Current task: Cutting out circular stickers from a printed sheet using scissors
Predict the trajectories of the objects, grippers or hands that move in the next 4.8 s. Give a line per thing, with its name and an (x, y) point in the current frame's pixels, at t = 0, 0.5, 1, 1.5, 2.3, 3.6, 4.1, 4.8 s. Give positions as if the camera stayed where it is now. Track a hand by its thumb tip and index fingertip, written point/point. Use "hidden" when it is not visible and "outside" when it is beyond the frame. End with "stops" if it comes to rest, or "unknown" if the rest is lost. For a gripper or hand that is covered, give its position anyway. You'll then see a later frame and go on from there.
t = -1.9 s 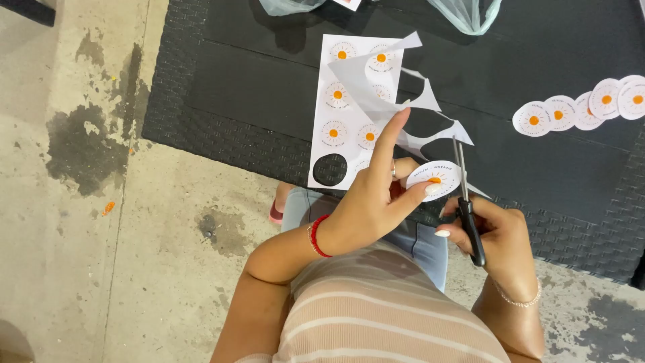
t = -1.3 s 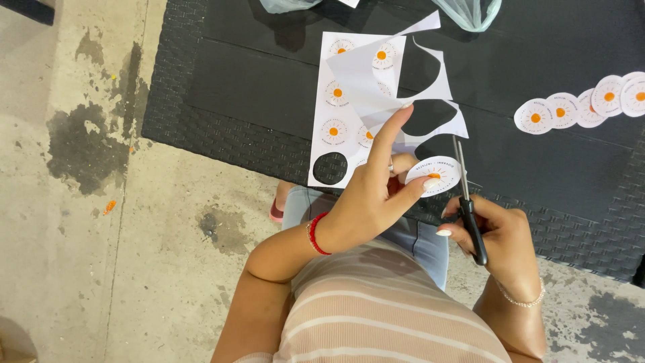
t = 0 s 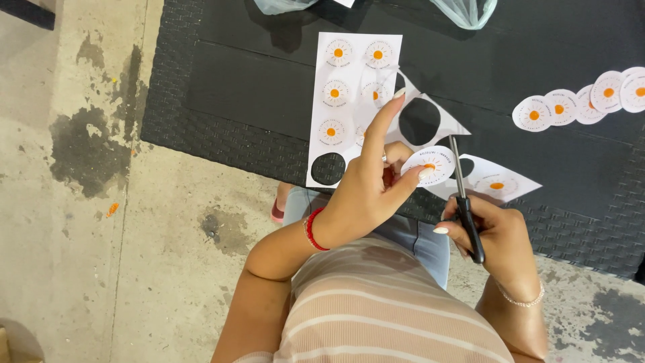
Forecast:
round sun sticker: (428, 166) (429, 164) (425, 162) (436, 179) (433, 181) (428, 173) (425, 170) (422, 168)
sticker sheet strip with three holes: (443, 141) (442, 144) (443, 145) (428, 138) stops
left hand: (420, 171)/(400, 101) (416, 166)/(392, 98) (413, 165)/(390, 97) (425, 180)/(403, 115) (422, 183)/(400, 118) (417, 171)/(387, 103) (415, 165)/(383, 99) (413, 161)/(383, 96)
right hand: (437, 226)/(449, 225) (438, 230)/(450, 230) (440, 234)/(451, 231) (442, 235)/(441, 213) (437, 227)/(442, 215) (433, 225)/(444, 224) stops

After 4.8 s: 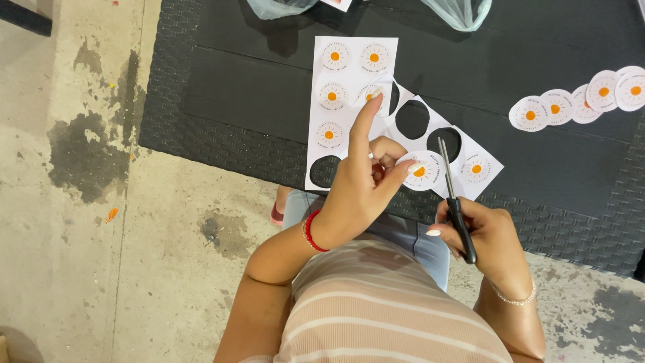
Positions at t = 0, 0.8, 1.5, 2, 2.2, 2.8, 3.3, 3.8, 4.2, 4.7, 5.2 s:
black-handled scissors: (453, 200) (536, 194) (508, 210) (525, 229) (538, 224) (632, 145) (619, 186) (599, 225) (557, 223) (514, 226) (459, 213)
round sun sticker: (419, 170) (430, 178) (441, 197) (430, 218) (444, 209) (540, 145) stops
sticker sheet strip with three holes: (424, 138) (424, 138) (424, 138) (424, 138) (424, 138) (424, 138) (424, 138) (420, 169) (411, 159) (331, 181) (354, 166)
left hand: (410, 164)/(379, 100) (422, 172)/(424, 139) (414, 175)/(414, 135) (416, 211)/(433, 202) (390, 193)/(401, 177) (304, 130)/(302, 108) (301, 134)/(304, 122) (437, 234)/(447, 226) (405, 229)/(408, 239) (401, 204)/(404, 220) (422, 191)/(416, 209)
right hand: (429, 229)/(442, 229) (456, 195)/(497, 183) (434, 204)/(466, 208) (448, 217)/(482, 223) (463, 211)/(495, 219) (558, 144)/(594, 152) (560, 161)/(605, 176) (540, 217)/(555, 216) (483, 217)/(518, 214) (473, 247)/(475, 214) (427, 236)/(430, 213)

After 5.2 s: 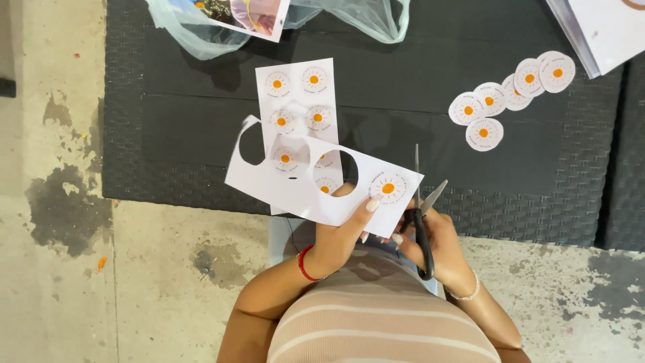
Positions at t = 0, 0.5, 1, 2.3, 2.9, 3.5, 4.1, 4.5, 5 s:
left hand: (375, 199)/(374, 217) (376, 198)/(373, 214) (376, 198)/(372, 213) (378, 204)/(369, 225) (374, 205)/(369, 223) (371, 204)/(366, 221) (369, 204)/(367, 215) (373, 208)/(369, 223) (380, 212)/(376, 226)
right hand: (392, 240)/(392, 217) (384, 233)/(392, 226) (387, 228)/(401, 235) (391, 229)/(405, 231) (391, 227)/(403, 233) (398, 228)/(404, 227) (395, 238)/(401, 231) (395, 233)/(405, 232) (401, 231)/(412, 232)

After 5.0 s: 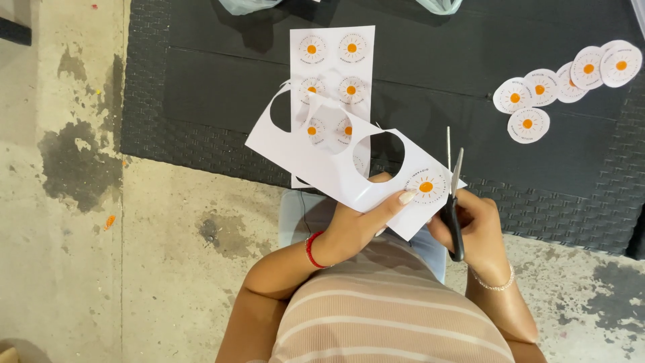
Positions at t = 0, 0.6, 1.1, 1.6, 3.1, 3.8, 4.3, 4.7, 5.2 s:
sticker sheet strip with three holes: (345, 161) (342, 156) (341, 145) (339, 124) (374, 103) (390, 111) (403, 109) (415, 107) (441, 95)
left hand: (413, 194)/(405, 208) (403, 191)/(397, 204) (399, 187)/(394, 194) (391, 189)/(388, 190) (404, 184)/(403, 152) (403, 188)/(393, 156) (406, 181)/(393, 149) (401, 179)/(392, 139) (404, 179)/(397, 134)

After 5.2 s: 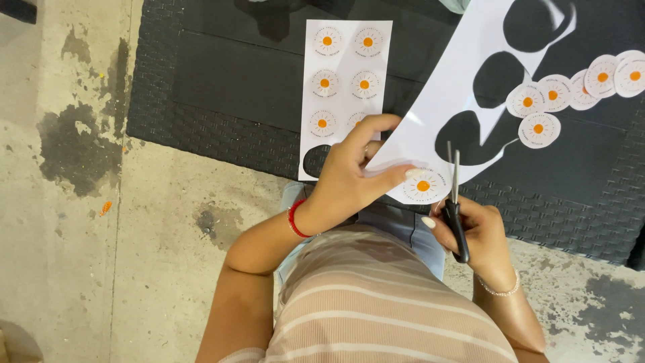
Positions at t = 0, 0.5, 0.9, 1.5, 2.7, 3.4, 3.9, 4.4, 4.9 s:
sticker sheet strip with three holes: (459, 96) (445, 104) (442, 102) (457, 105) (474, 116) (485, 126) (486, 134) (497, 157) (487, 161)
left hand: (416, 177)/(410, 132) (422, 188)/(411, 169) (416, 188)/(406, 170) (421, 185)/(411, 171) (417, 180)/(413, 157) (418, 181)/(418, 146) (414, 182)/(417, 145) (422, 189)/(411, 138) (419, 189)/(411, 133)

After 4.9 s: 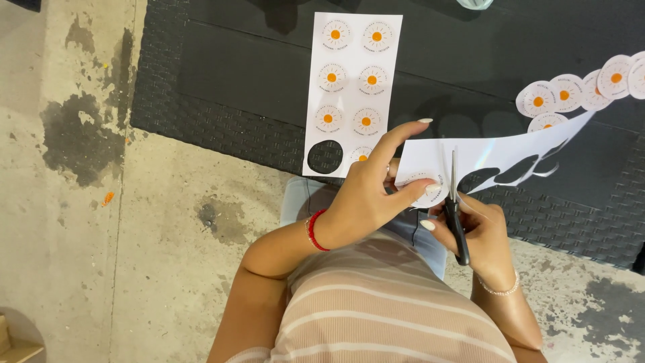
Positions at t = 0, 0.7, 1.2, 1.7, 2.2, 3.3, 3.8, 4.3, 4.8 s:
sticker sheet strip with three holes: (499, 158) (504, 165) (500, 168) (495, 181) (502, 159) (498, 177) (490, 186) (488, 191) (488, 197)
left hand: (427, 185)/(421, 127) (425, 184)/(421, 124) (424, 183)/(423, 120) (422, 182)/(427, 113) (429, 160)/(409, 96) (430, 174)/(419, 95) (428, 176)/(428, 95) (429, 176)/(439, 91) (427, 178)/(444, 86)
right hand: (424, 223)/(434, 217) (426, 223)/(434, 215) (429, 226)/(436, 219) (429, 226)/(438, 220) (426, 223)/(433, 217) (428, 219)/(447, 225) (431, 224)/(441, 215) stops

